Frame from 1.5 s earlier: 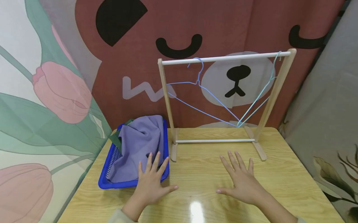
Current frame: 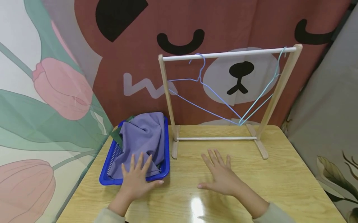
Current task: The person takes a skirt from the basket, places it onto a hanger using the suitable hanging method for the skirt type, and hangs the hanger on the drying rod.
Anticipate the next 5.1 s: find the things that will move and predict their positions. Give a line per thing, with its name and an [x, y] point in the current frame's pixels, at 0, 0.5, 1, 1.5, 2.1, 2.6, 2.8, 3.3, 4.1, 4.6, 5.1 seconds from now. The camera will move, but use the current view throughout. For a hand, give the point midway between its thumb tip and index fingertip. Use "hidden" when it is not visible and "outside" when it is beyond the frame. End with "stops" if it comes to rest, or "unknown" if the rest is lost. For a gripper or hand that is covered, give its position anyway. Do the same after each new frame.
left hand: [158, 168] [154, 166] [149, 166] [142, 166] [137, 166] [136, 164] [138, 163] [140, 160] [141, 152] [143, 155] [144, 159]

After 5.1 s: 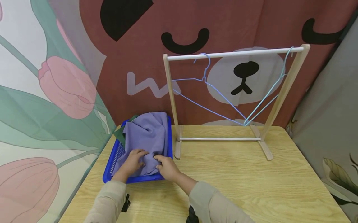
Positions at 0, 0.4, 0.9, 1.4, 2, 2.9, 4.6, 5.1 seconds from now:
purple skirt: [145, 142] [145, 143] [146, 143] [149, 143] [153, 144] [159, 146] [166, 149] [167, 150]
left hand: [147, 159] [147, 158] [146, 152] [148, 150] [154, 150] unknown
right hand: [156, 163] [161, 161] [164, 157] [169, 154] [177, 153] [187, 152] [203, 155] unknown

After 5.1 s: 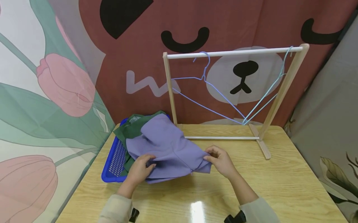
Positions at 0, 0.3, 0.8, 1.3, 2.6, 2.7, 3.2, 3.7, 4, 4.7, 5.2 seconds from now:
purple skirt: [167, 149] [166, 149] [167, 150] [168, 150] [181, 151] [183, 151] [184, 154] [183, 158] [182, 161] [181, 165] [180, 167]
left hand: [157, 161] [150, 160] [153, 161] [154, 158] [168, 152] [171, 151] [178, 159] [181, 174] [181, 178] [156, 168] [140, 161]

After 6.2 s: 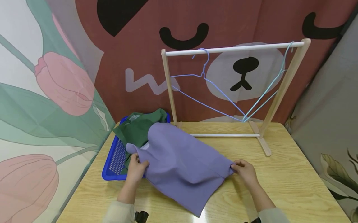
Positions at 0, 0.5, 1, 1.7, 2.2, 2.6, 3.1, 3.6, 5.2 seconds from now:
purple skirt: [182, 166] [186, 168] [186, 170] [186, 170] [186, 170] [187, 171] [188, 172] [191, 173] [205, 178]
left hand: [146, 159] [151, 166] [145, 163] [140, 151] [153, 142] [158, 141] [162, 143] [165, 142] [179, 155]
right hand: [234, 166] [240, 163] [239, 167] [237, 167] [235, 167] [234, 169] [237, 166] [237, 172] [251, 162]

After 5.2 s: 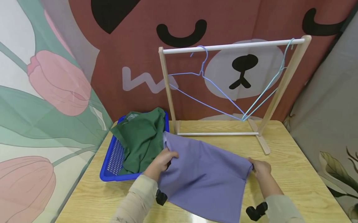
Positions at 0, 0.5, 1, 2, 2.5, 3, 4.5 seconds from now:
purple skirt: [205, 177] [202, 176] [202, 177] [212, 178] [210, 179] [210, 176] [211, 166]
left hand: [178, 154] [168, 143] [171, 141] [181, 164] [180, 147] [179, 143] [178, 138]

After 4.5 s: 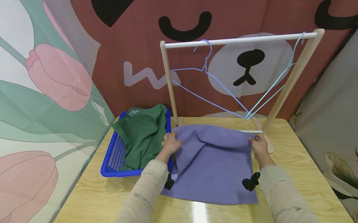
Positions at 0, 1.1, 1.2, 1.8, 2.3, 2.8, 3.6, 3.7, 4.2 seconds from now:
purple skirt: [213, 164] [212, 165] [212, 165] [212, 168] [213, 172] stops
left hand: [180, 136] [183, 189] [179, 192] [181, 204] [185, 215] [191, 221] [223, 212] [225, 212] [233, 210]
right hand: [256, 136] [254, 184] [255, 188] [260, 192] [269, 194] [264, 183] [260, 117] [262, 110] [265, 90]

